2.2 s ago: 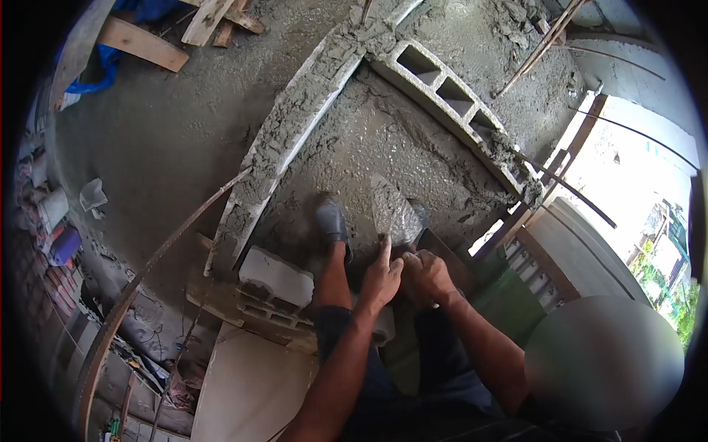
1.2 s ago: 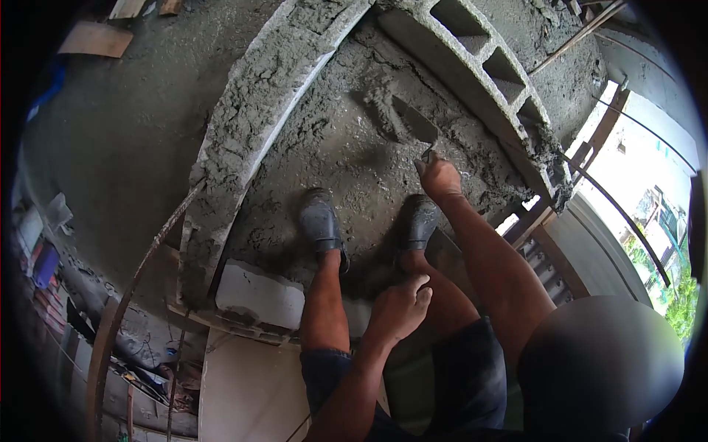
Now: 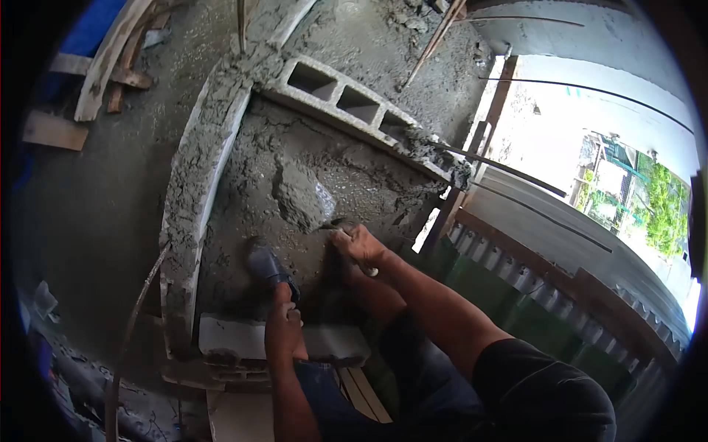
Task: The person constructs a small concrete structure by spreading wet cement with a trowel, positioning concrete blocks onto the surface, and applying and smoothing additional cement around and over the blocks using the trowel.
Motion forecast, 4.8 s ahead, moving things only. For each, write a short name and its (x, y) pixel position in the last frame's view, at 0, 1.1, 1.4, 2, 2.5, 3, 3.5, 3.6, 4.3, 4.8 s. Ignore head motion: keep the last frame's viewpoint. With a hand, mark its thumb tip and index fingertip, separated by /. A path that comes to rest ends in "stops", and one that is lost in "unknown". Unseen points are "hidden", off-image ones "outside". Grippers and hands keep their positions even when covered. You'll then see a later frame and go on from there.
pointed steel trowel with yellow handle: (312, 203) (489, 195) (453, 184) (454, 125) (418, 229) (360, 169) (322, 188) (309, 179) (269, 165) (379, 118)
left hand: (296, 313)/(292, 306) (335, 360)/(309, 354) (332, 361)/(305, 354) (333, 361)/(306, 354) (346, 300)/(330, 287) (334, 249)/(334, 243) (288, 236)/(291, 230) (274, 238)/(278, 234) (258, 249)/(263, 242) (269, 253)/(274, 246)
right hand: (334, 233)/(339, 243) (481, 217)/(482, 219) (444, 206)/(446, 209) (471, 160)/(475, 150) (431, 251)/(439, 247) (365, 195)/(373, 191) (319, 213)/(327, 216) (305, 209)/(311, 215) (272, 196)/(276, 204) (398, 158)/(411, 159)

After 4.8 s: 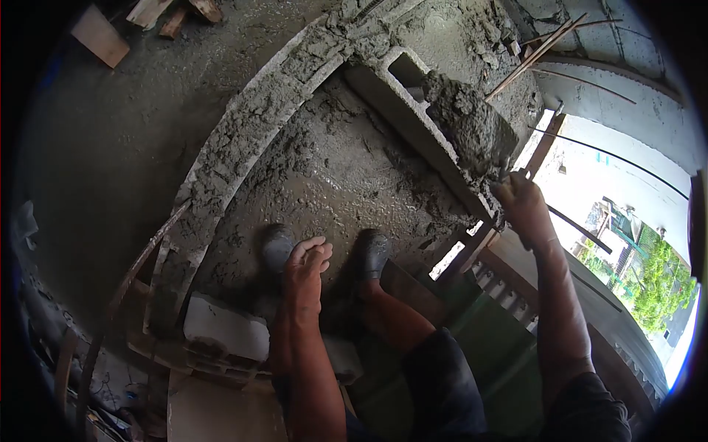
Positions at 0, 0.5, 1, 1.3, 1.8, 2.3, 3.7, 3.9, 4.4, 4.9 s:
pointed steel trowel with yellow handle: (485, 138) (483, 140) (323, 226) (306, 193) (355, 179) (369, 140) (306, 162) (317, 156) (446, 153) (485, 117)
left hand: (318, 247)/(321, 240) (316, 248)/(319, 241) (297, 242)/(300, 235) (304, 242)/(309, 236) (316, 237)/(320, 232) (320, 240)/(325, 235) (298, 242)/(302, 236) (294, 245)/(297, 238) (301, 249)/(305, 242) (309, 250)/(312, 244)
right hand: (495, 183)/(502, 187) (478, 174)/(475, 184) (349, 238)/(360, 232) (329, 198)/(346, 193) (373, 192)/(376, 192) (385, 164)/(393, 166) (296, 179)/(300, 190) (304, 182)/(306, 194) (446, 203)/(450, 209) (473, 171)/(482, 168)

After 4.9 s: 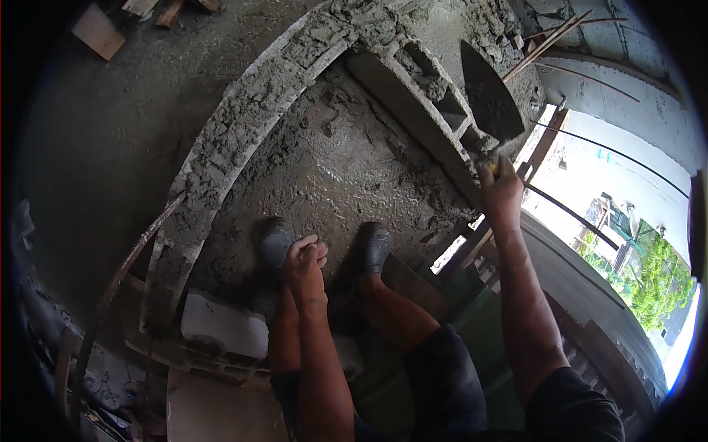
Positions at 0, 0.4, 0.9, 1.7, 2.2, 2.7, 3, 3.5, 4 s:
pointed steel trowel with yellow handle: (494, 107) (463, 108) (471, 244) (439, 195) (428, 192) (401, 199) (372, 178) (351, 179) (370, 146)
left hand: (310, 244)/(314, 237) (312, 244)/(315, 237) (326, 240)/(327, 234) (314, 239)/(317, 233) (310, 238)/(314, 232) (319, 238)/(321, 233) (310, 234)/(313, 229) (312, 233)/(315, 227) (320, 236)/(324, 231)
right hand: (482, 162)/(490, 160) (455, 162)/(459, 169) (470, 273)/(473, 273) (450, 228)/(448, 222) (436, 232)/(438, 236) (370, 216)/(373, 218) (354, 208)/(357, 212) (368, 203)/(378, 204) (391, 158)/(405, 156)

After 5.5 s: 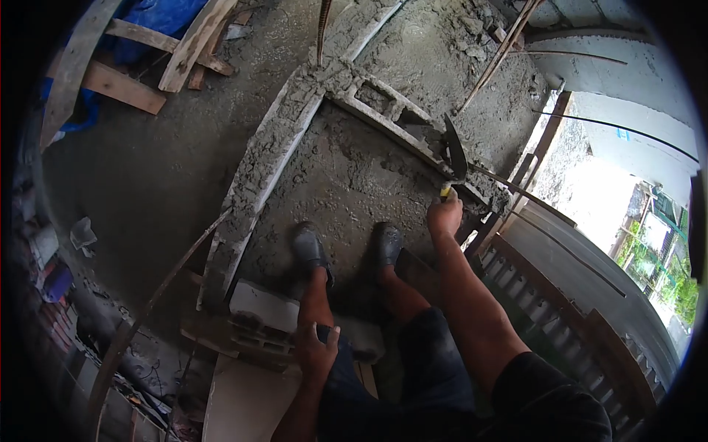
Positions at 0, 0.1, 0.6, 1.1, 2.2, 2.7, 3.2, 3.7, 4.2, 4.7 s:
pointed steel trowel with yellow handle: (455, 157) (447, 161) (341, 174) (366, 203) (397, 160) (466, 151) (392, 190) (471, 238) (439, 211) (428, 239)
left hand: (336, 331)/(314, 324) (335, 327)/(316, 318) (363, 258)/(359, 254) (373, 258)/(369, 255) (363, 262)/(364, 262) (362, 263)/(365, 262) (362, 261)/(364, 260) (364, 263)/(367, 262) stops
right hand: (440, 203)/(451, 191) (432, 210)/(442, 199) (359, 189)/(366, 190) (389, 213)/(397, 207) (420, 192)/(425, 187) (460, 203)/(469, 189) (407, 229)/(415, 222) (457, 264)/(463, 266) (427, 235)/(430, 236) (430, 250)/(432, 251)

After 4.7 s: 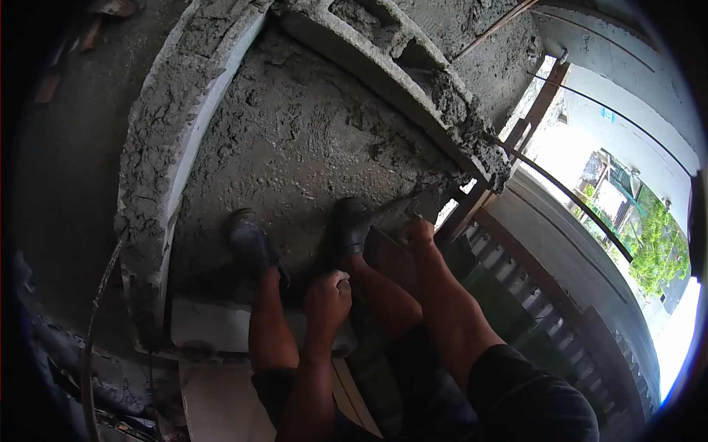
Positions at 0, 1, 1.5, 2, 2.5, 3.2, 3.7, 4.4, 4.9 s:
pointed steel trowel with yellow handle: (403, 214) (368, 172) (344, 157) (330, 142) (268, 119) (478, 112) (468, 217) (507, 204) (517, 220)
left hand: (343, 281)/(345, 277) (353, 295)/(349, 292) (348, 297)/(348, 294) (356, 304)/(353, 303) (349, 301)/(346, 296) (313, 391)/(281, 370) (327, 389)/(285, 379) (323, 386)/(286, 378) (319, 385)/(283, 377)
right hand: (406, 229)/(408, 230) (349, 209)/(357, 211) (319, 181)/(326, 186) (322, 180)/(333, 183) (264, 158)/(268, 171) (470, 186)/(479, 170) (455, 278)/(458, 265) (501, 243)/(497, 242) (506, 246)/(501, 245)

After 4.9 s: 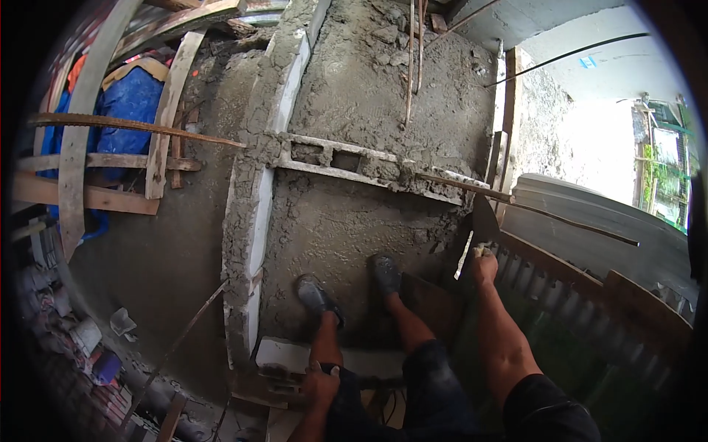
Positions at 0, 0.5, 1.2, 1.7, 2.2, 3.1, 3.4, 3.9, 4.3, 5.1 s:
pointed steel trowel with yellow handle: (483, 224) (396, 225) (326, 184) (343, 179) (419, 77) (377, 123) (369, 128) (362, 137) (356, 133) (370, 49)
left hand: (334, 370)/(311, 362) (332, 371)/(310, 365) (310, 366)/(292, 359) (310, 343)/(290, 340) (394, 260)/(383, 254) (408, 229)/(408, 234) (405, 221)/(405, 227) (403, 225)/(405, 230) (401, 235)/(403, 241) (407, 226)/(409, 231)
right hand: (478, 249)/(480, 251) (387, 263)/(399, 252) (309, 224)/(322, 218) (422, 253)/(423, 236) (454, 84)/(462, 88) (400, 132)/(402, 129) (390, 136)/(394, 133) (388, 137)/(394, 134) (389, 144)/(390, 136) (378, 68)/(384, 64)

